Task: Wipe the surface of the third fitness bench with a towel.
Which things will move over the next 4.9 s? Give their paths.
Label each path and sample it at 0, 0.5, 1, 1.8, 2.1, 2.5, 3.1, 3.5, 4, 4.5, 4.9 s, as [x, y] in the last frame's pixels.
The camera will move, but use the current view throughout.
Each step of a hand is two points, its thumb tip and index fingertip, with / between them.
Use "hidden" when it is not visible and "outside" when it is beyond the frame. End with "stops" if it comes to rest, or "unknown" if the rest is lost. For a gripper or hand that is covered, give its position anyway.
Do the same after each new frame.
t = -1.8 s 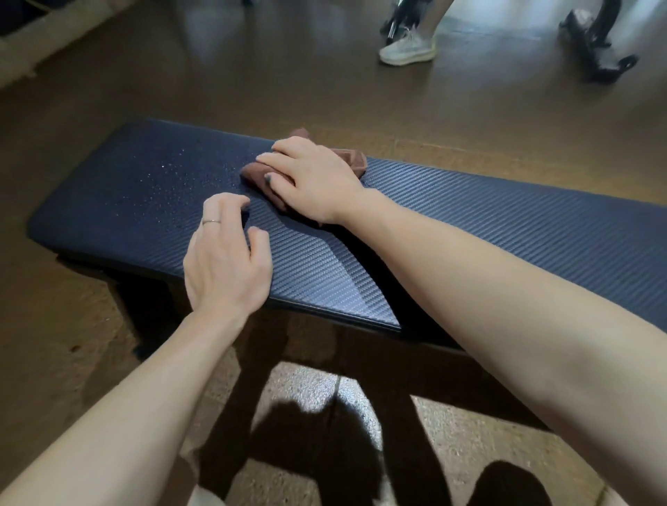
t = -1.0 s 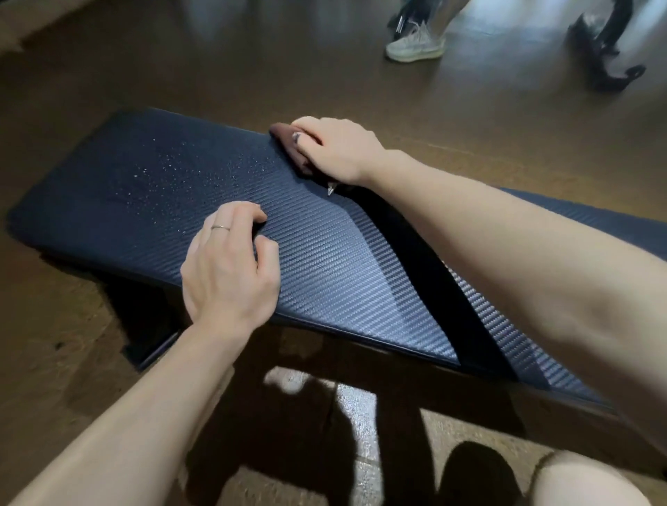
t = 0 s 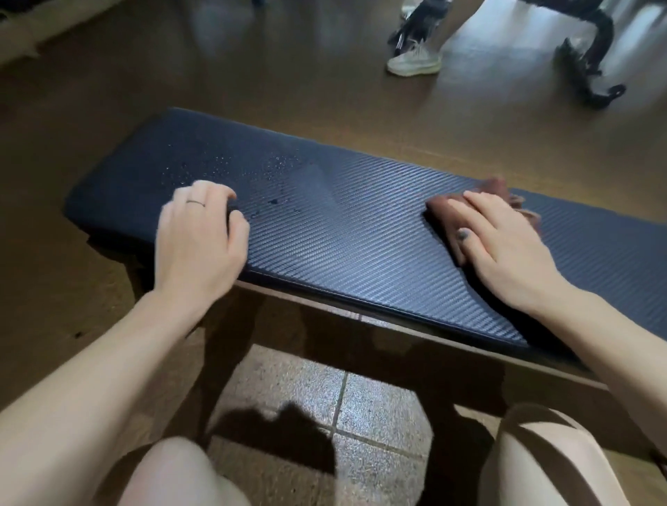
brown towel: [479, 212] [306, 158] [293, 218] [283, 243] [358, 259] [257, 229] [213, 184] [246, 188] [233, 137] [226, 123] [308, 141]
left hand: [235, 212]/[229, 204] [221, 218]/[225, 208] [211, 218]/[224, 207] [183, 195]/[185, 185] [142, 172]/[140, 174] [141, 181]/[143, 181] [125, 178]/[142, 182] [138, 189]/[146, 185] [127, 188]/[134, 185] [139, 191]/[144, 187] [137, 192]/[143, 187]
right hand: [465, 227]/[450, 200] [275, 174]/[267, 157] [261, 263]/[246, 237] [289, 296]/[246, 275] [352, 315]/[309, 289] [259, 285]/[214, 259] [172, 218]/[172, 183] [218, 215]/[208, 191] [238, 133]/[236, 127] [228, 118]/[237, 119] [307, 131]/[304, 133]

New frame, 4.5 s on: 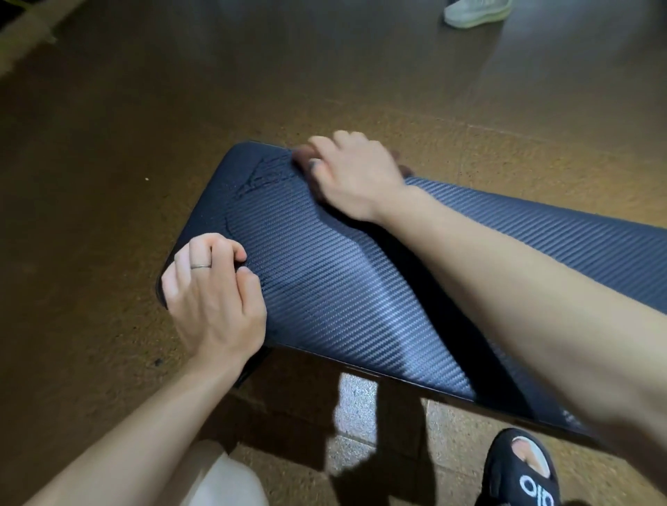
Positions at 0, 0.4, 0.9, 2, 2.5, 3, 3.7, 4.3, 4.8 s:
brown towel: [311, 162] [415, 182] [292, 157] [200, 189] [220, 141] [205, 215] [203, 283] [223, 280] [214, 222]
left hand: [237, 274]/[239, 263] [235, 276]/[238, 265] [236, 277]/[237, 267] [172, 274]/[170, 256] [172, 274]/[176, 257] [145, 289]/[172, 267] [147, 315]/[165, 281] [109, 311]/[166, 281] [99, 302]/[169, 281]
right hand: [317, 159]/[319, 151] [418, 175]/[406, 169] [253, 158]/[256, 145] [192, 190]/[202, 190] [221, 125]/[240, 143] [166, 244]/[166, 239] [214, 344]/[174, 328] [238, 338]/[190, 324] [197, 248]/[177, 237]

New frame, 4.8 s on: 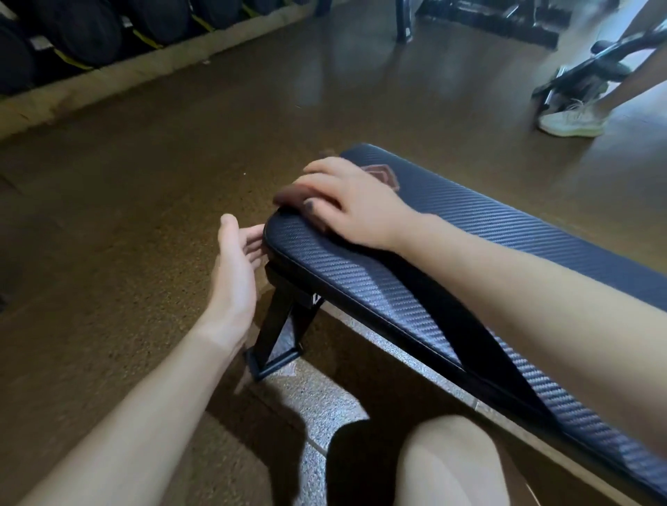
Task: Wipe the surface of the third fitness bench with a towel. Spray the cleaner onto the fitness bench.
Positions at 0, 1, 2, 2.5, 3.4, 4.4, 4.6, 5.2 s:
brown towel: [333, 188] [357, 162] [272, 235] hidden hidden hidden hidden hidden
left hand: [223, 215]/[276, 225] [262, 219]/[274, 224] [242, 177]/[270, 192] unknown
right hand: [312, 203]/[295, 192] [368, 168]/[358, 158] [272, 197]/[246, 192] unknown

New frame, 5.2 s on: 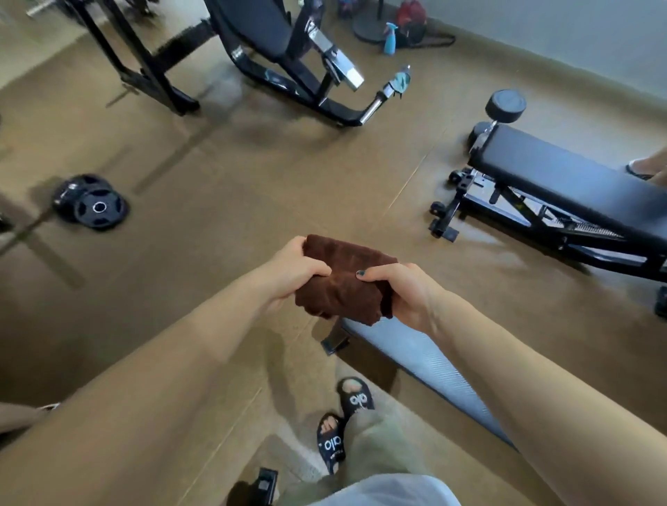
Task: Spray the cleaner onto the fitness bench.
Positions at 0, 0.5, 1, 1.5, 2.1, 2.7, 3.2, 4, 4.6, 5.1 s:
brown towel: [345, 280] [329, 170] [376, 86] [437, 47] [511, 9] [524, 61] [512, 104] [504, 111] [506, 104] [506, 104]
white spray bottle with teal label: hidden [481, 140] [481, 140] [481, 140] hidden hidden hidden [483, 139] [529, 101] [571, 60]
left hand: [327, 273]/[324, 252] [304, 133]/[295, 127] [330, 34]/[334, 30] outside outside [527, 39]/[529, 43] [511, 89]/[519, 95] [504, 104]/[523, 110] [535, 75]/[556, 89] [571, 56]/[570, 59]
right hand: [357, 280]/[356, 272] [332, 147]/[336, 142] [371, 55]/[384, 59] [445, 16]/[452, 22] outside [533, 50]/[536, 55] [518, 99]/[520, 104] [484, 125]/[490, 134] [536, 90]/[533, 87] [593, 37]/[588, 46]

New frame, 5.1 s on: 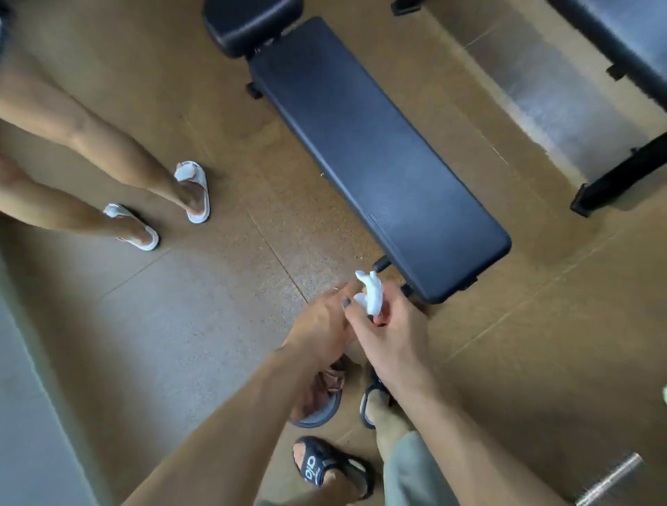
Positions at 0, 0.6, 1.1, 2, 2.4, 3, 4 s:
white spray bottle with teal label: [370, 303] [403, 276] [387, 276] [363, 251] [343, 258] [341, 272] [290, 135]
left hand: [356, 318]/[365, 310] [410, 271]/[408, 265] [376, 253]/[391, 217] [351, 191]/[355, 178] [351, 190]/[354, 178] [352, 192]/[353, 178] [295, 121]/[287, 87]
right hand: [349, 306]/[357, 296] [400, 235]/[409, 225] [421, 248]/[417, 254] [381, 233]/[387, 227] [365, 248]/[373, 237] [359, 254]/[365, 248] [301, 135]/[304, 122]

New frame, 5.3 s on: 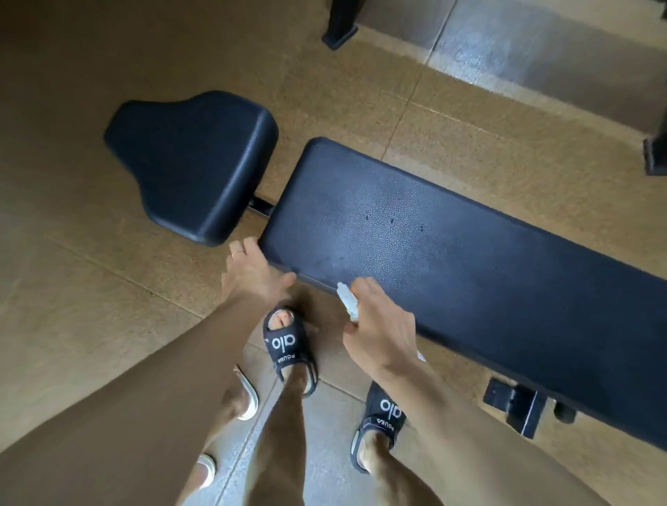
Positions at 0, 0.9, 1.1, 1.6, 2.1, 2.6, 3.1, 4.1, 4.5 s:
white spray bottle with teal label: [373, 329] [232, 253] [248, 263] [203, 235] [251, 253] [436, 367] hidden hidden hidden
left hand: [294, 274]/[255, 244] [205, 234]/[190, 205] [198, 230]/[154, 212] [183, 229]/[154, 211] [218, 216]/[172, 185] [310, 250]/[295, 215] outside unknown
right hand: [360, 318]/[354, 306] [211, 218]/[203, 204] [220, 233]/[211, 218] [174, 189]/[167, 172] [219, 208]/[216, 198] [428, 272]/[417, 224] unknown

